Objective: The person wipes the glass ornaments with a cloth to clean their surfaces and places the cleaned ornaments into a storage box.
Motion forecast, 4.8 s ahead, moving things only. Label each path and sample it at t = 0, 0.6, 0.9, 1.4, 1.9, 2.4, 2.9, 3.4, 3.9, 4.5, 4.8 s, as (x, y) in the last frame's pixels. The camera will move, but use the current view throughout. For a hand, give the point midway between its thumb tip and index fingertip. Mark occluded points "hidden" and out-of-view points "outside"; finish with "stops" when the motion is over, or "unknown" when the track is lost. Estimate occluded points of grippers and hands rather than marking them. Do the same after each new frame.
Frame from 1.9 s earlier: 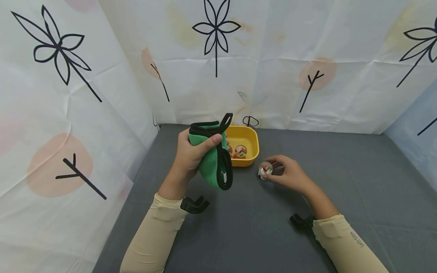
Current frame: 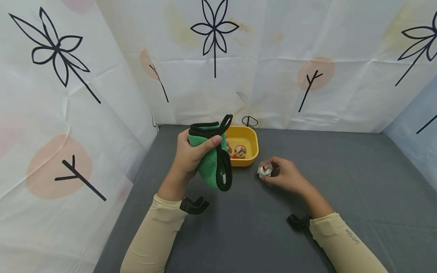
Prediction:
small glass snow globe with white base: (265, 170) (262, 160) (261, 157) (249, 150) (240, 150) (238, 153) (237, 150) (238, 150) (237, 151) stops
left hand: (219, 135) (220, 136) (221, 137) (223, 137) (225, 138) (231, 142) (228, 140) stops
right hand: (263, 173) (262, 165) (261, 163) (251, 156) (240, 153) (238, 158) (243, 149) (243, 149) (241, 153) (238, 157) (238, 157)

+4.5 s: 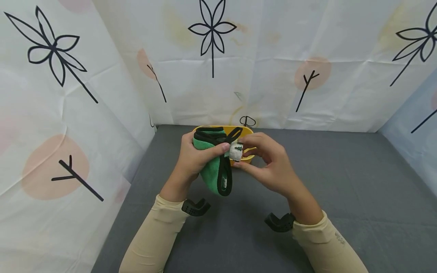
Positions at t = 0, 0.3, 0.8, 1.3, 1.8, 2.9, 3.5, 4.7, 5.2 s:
right hand: (236, 156) (236, 157) (241, 147) (239, 151) (236, 156) (236, 152) (234, 155) (236, 152) (234, 157)

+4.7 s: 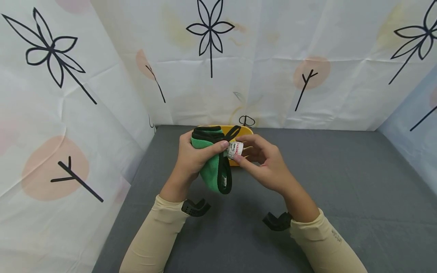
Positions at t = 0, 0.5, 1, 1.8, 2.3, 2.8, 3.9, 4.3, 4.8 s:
small glass snow globe with white base: (232, 149) (232, 152) (233, 150) (233, 149) (231, 150) (233, 149) (239, 152) (246, 149) (248, 145)
right hand: (235, 152) (233, 157) (236, 152) (238, 150) (236, 157) (237, 154) (237, 152) (243, 150) (243, 145)

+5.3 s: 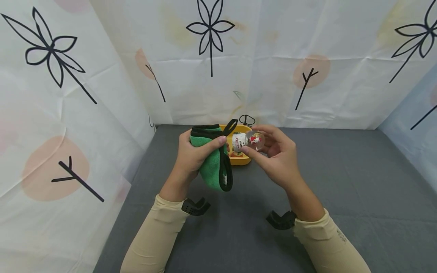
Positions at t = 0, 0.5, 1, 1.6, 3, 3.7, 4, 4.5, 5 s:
small glass snow globe with white base: (248, 142) (242, 146) (239, 147) (246, 142) (234, 147) (234, 145) (234, 144) (235, 142) (231, 146)
left hand: (221, 135) (222, 136) (220, 135) (218, 135) (221, 136) (223, 136) (222, 135) (213, 134) (209, 134)
right hand: (248, 140) (242, 147) (239, 147) (243, 144) (238, 145) (237, 149) (236, 150) (237, 147) (232, 153)

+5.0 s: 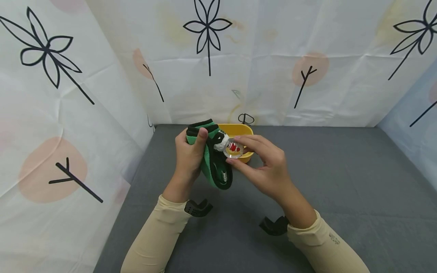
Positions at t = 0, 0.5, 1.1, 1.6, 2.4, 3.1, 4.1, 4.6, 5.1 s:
small glass snow globe with white base: (229, 146) (232, 144) (238, 140) (240, 140) (236, 138) (239, 142) stops
left hand: (206, 134) (208, 131) (219, 131) stops
right hand: (230, 153) (232, 150) (239, 143) (240, 141) (244, 137) (240, 141) stops

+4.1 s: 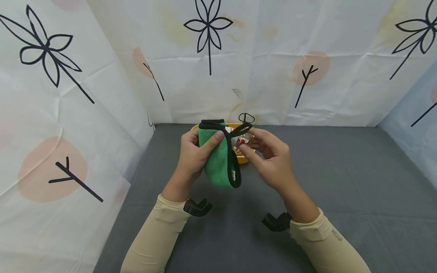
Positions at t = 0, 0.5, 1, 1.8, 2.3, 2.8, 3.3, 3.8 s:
small glass snow globe with white base: (240, 140) (240, 141) (242, 140) (256, 128) (247, 131) (242, 133) hidden hidden
right hand: (242, 139) (242, 141) (242, 142) (257, 126) (245, 127) (238, 133) stops

